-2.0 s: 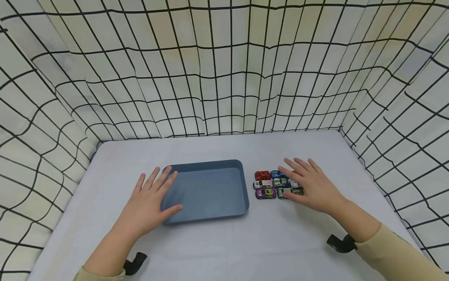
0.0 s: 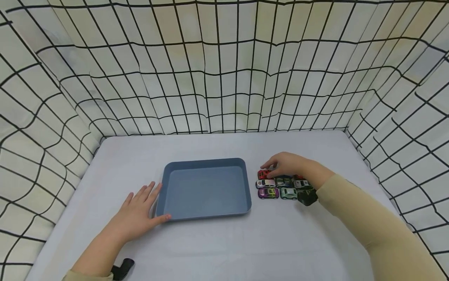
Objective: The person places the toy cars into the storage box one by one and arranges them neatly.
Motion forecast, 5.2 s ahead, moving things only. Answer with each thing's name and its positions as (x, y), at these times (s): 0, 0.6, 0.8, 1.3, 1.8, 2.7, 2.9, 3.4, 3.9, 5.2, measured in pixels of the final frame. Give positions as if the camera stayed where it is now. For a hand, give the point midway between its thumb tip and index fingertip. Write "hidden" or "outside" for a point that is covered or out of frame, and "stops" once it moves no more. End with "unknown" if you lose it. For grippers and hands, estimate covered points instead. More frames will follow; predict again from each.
red toy car: (265, 174) (265, 173) (265, 173) (266, 167) (263, 167) (225, 169) (214, 177) (195, 190) (185, 201) (182, 204)
right hand: (255, 172) (255, 174) (255, 172) (256, 166) (252, 165) (214, 169) (203, 175) (182, 189) (172, 200) (175, 190)

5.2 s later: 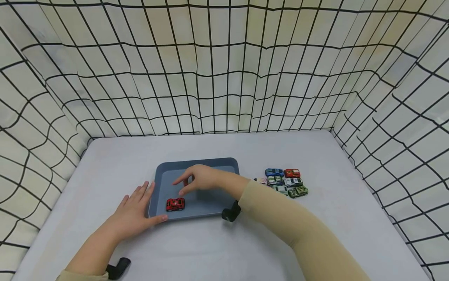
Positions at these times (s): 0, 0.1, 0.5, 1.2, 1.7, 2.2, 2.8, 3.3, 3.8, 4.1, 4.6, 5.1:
white and pink toy car: (259, 180) (259, 180) (259, 180) (259, 180) (259, 180) (256, 182) (256, 180) (255, 179) (254, 169) (248, 166) (228, 168) (201, 175)
right hand: (168, 190) (171, 186) (189, 179) (236, 176) (247, 179) (247, 180) (246, 180) (244, 179) (243, 170) (237, 167) (217, 168) (191, 175)

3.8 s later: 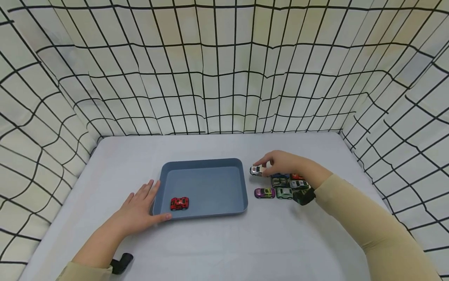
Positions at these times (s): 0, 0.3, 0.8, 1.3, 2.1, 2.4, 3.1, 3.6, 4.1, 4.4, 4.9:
white and pink toy car: (259, 170) (253, 167) (232, 168) (206, 175) (182, 186) stops
right hand: (248, 171) (242, 168) (221, 169) (196, 175) (171, 186) (168, 188) (169, 183) (176, 173) (207, 169) (227, 173) (252, 180)

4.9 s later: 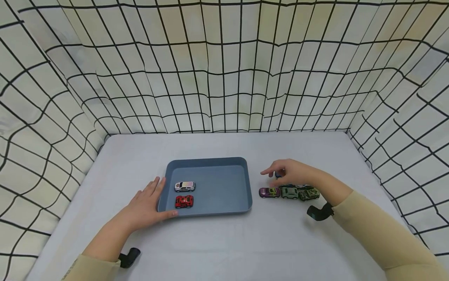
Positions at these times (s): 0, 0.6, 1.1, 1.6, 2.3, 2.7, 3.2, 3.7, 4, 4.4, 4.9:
purple and green toy car: (269, 192) (268, 191) (268, 192) (267, 186) (257, 173) (237, 170) (214, 170) (197, 171) (191, 173) (187, 173) (186, 173)
right hand: (257, 180) (259, 191) (259, 192) (258, 187) (247, 174) (227, 171) (204, 170) (189, 171) (183, 173) (178, 174) (177, 173)

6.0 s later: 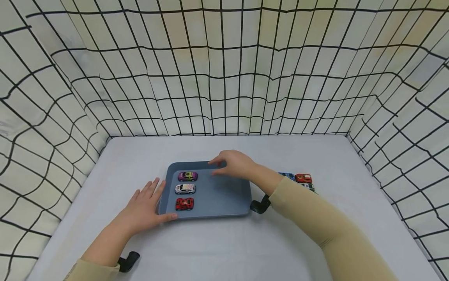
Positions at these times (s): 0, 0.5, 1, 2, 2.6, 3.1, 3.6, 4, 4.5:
blue toy car: (286, 176) hidden hidden (283, 176) (281, 174) (280, 170) (274, 167) (259, 170) (227, 183)
right hand: (202, 170) (229, 173) (265, 171) (277, 175) (275, 174) (273, 169) (266, 167) (252, 170) (222, 182)

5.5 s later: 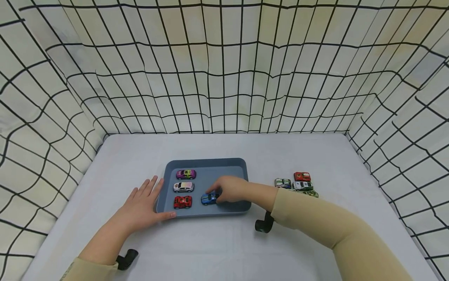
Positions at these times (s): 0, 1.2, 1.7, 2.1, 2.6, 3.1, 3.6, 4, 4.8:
white and green toy car: (283, 183) (283, 183) (283, 183) (283, 183) (283, 183) (283, 183) (282, 182) (282, 182) (278, 173)
right hand: (203, 197) (204, 198) (208, 186) (230, 176) (266, 177) (273, 181) (271, 182) (271, 182) (266, 173)

